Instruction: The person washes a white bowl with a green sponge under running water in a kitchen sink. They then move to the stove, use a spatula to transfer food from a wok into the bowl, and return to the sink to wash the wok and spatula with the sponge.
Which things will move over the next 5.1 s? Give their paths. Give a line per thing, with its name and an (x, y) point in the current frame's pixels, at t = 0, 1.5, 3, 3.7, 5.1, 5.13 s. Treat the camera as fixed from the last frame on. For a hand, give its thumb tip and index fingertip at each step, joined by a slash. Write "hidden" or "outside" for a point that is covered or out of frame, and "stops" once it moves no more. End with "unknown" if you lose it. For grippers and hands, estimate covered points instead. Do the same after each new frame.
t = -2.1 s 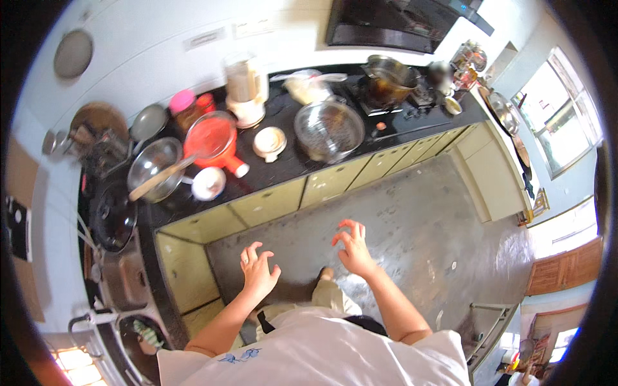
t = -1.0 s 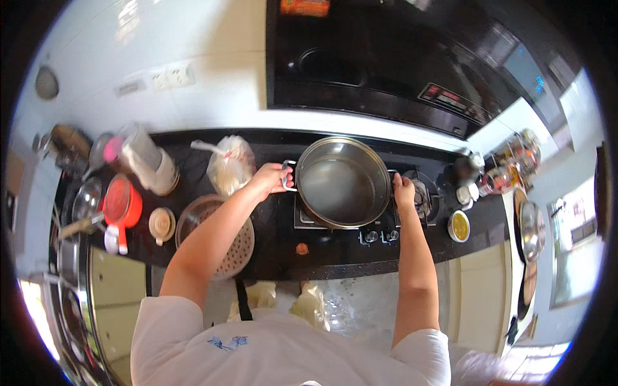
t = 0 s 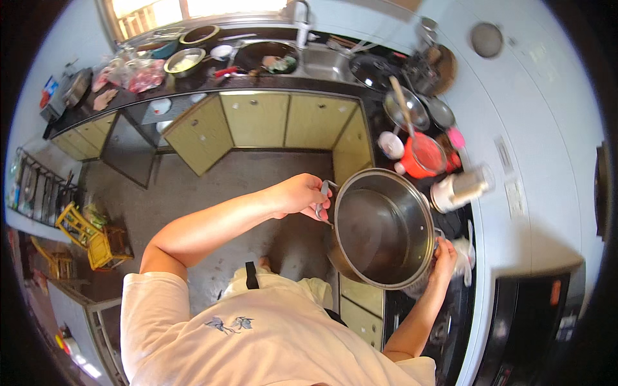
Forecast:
steel two-handled pot: (381, 230) (295, 49) (303, 53) (309, 52) (303, 48) (303, 48)
left hand: (324, 198)/(327, 198) (265, 64)/(266, 65) (276, 74)/(278, 80) (278, 72)/(281, 72) (266, 61)/(269, 63) (266, 61)/(269, 63)
right hand: (439, 235)/(436, 242) (314, 32)/(316, 33) (310, 33)/(311, 34) (315, 34)/(317, 34) (332, 38)/(334, 39) (333, 38)/(336, 39)

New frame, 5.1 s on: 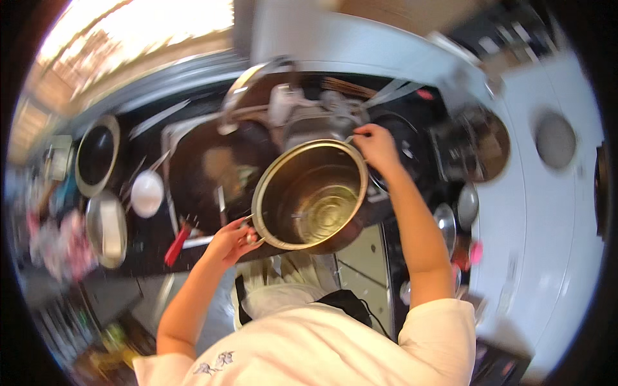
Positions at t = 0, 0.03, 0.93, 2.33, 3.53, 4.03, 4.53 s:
steel two-handled pot: (310, 195) (314, 197) (456, 331) (343, 166) (331, 158) hidden hidden
black wok lid: (401, 150) (401, 150) (401, 150) (391, 155) (432, 161) (421, 165) outside
left hand: (246, 226)/(250, 217) (246, 226)/(249, 217) (416, 271)/(407, 250) (289, 205)/(280, 188) (302, 189)/(290, 179) (291, 191)/(313, 193) (172, 364)/(168, 358)
right hand: (357, 137)/(359, 133) (362, 142)/(364, 137) (436, 335)/(443, 322) (395, 147)/(400, 138) (447, 155)/(448, 144) (444, 182)/(441, 166) (171, 350)/(159, 341)

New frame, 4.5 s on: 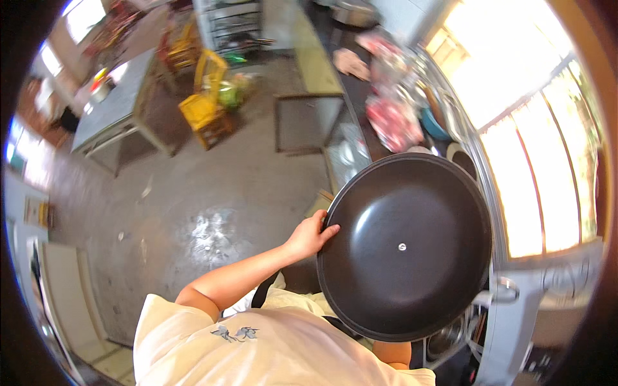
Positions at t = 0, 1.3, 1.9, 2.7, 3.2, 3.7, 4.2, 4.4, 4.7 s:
black wok lid: (404, 247) (219, 2) (230, 6) (232, 3) hidden hidden hidden hidden hidden
left hand: (337, 228)/(327, 216) (215, 30)/(215, 28) (223, 30)/(223, 31) (236, 30)/(237, 36) (247, 69)/(257, 66) (305, 199)/(319, 204) (411, 280)/(407, 276) (427, 277)/(417, 280) (421, 274)/(417, 275)
right hand: (421, 262)/(423, 249) (259, 22)/(269, 21) (251, 21)/(256, 21) (248, 42)/(250, 43) (266, 85)/(280, 99) (314, 233)/(341, 251) (406, 287)/(416, 293) (413, 282)/(420, 286) (435, 282)/(436, 281)

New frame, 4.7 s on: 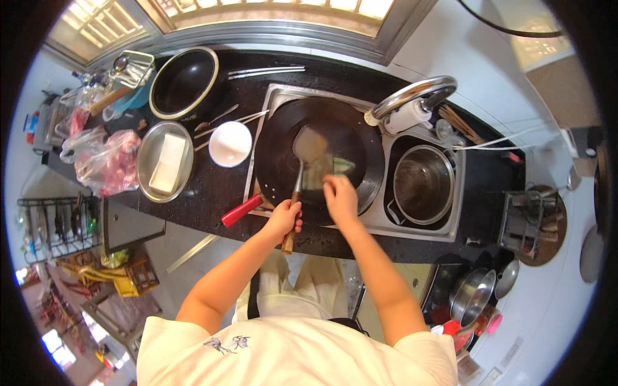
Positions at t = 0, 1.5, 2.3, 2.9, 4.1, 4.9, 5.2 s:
metal spatula with wooden handle: (299, 183) (316, 184) (321, 183) (306, 185) (319, 194) (319, 194) (325, 194)
green striped sponge cloth: (337, 168) (337, 168) (337, 168) (343, 162) (332, 158) (344, 171) (352, 164)
left hand: (299, 203)/(301, 204) (312, 212)/(316, 214) (319, 208)/(325, 210) (310, 210)/(312, 212) (315, 224)/(314, 228) (298, 228)/(299, 209) (300, 230)/(302, 209)
right hand: (326, 186)/(328, 180) (427, 122)/(423, 124) (429, 134)/(431, 137) (343, 161)/(347, 158) (341, 160)/(342, 158) (342, 160)/(349, 159) (348, 144)/(354, 139)

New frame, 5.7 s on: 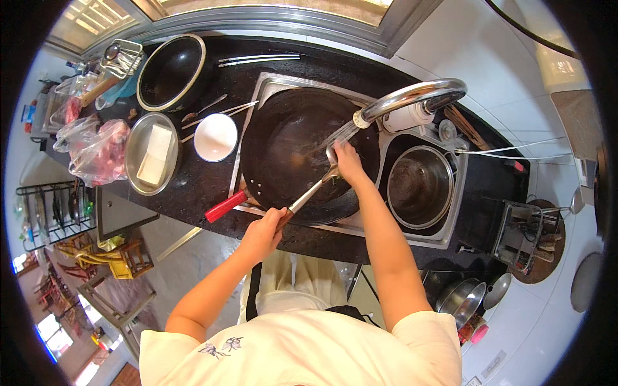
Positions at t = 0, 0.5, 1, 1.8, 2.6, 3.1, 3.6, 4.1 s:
metal spatula with wooden handle: (305, 197) (293, 197) (290, 168) (307, 191) (280, 177) (326, 179) (346, 186) (353, 177)
green striped sponge cloth: (337, 159) (346, 152) (330, 163) (320, 155) (335, 163) (330, 175) (331, 185) (333, 136)
left hand: (279, 231)/(284, 210) (266, 230)/(270, 208) (291, 186)/(298, 181) (313, 201)/(318, 207) (275, 208)/(266, 202) (327, 202)/(324, 197) (328, 194)/(325, 184) (340, 150)/(337, 144)
right hand: (335, 143)/(340, 142) (347, 136)/(348, 144) (336, 167)/(334, 157) (312, 157)/(325, 151) (339, 166)/(339, 161) (332, 173)/(343, 170) (338, 183)/(340, 173) (356, 192)/(361, 185)

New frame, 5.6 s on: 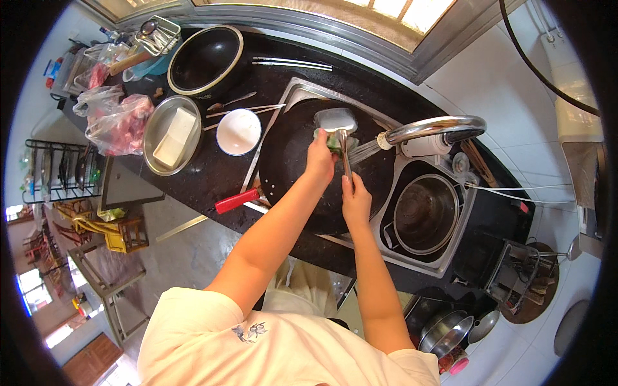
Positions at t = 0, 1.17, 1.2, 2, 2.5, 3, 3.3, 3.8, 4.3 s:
metal spatula with wooden handle: (346, 162) (436, 232) (434, 234) (416, 238) stops
green striped sponge cloth: (337, 142) (322, 178) (322, 177) (320, 161) (334, 179) (334, 189) (334, 193) (333, 196) (335, 187)
pair of metal chopsticks: (245, 110) (245, 110) (245, 110) (245, 110) (243, 115) (247, 106) (267, 78) (284, 79) (290, 70)
left hand: (324, 130)/(333, 131) (314, 158)/(319, 162) (314, 159)/(320, 162) (333, 177)/(332, 161) (274, 115)/(275, 113) (281, 100)/(280, 95) (296, 72)/(296, 67) (316, 77)/(315, 69) (320, 70)/(321, 67)
right hand: (346, 178)/(350, 175) (426, 244)/(428, 249) (426, 244)/(428, 248) (344, 158)/(332, 155) (348, 169)/(344, 166) (348, 178)/(344, 176) (348, 183)/(343, 181) (348, 187)/(343, 186) (349, 178)/(344, 176)

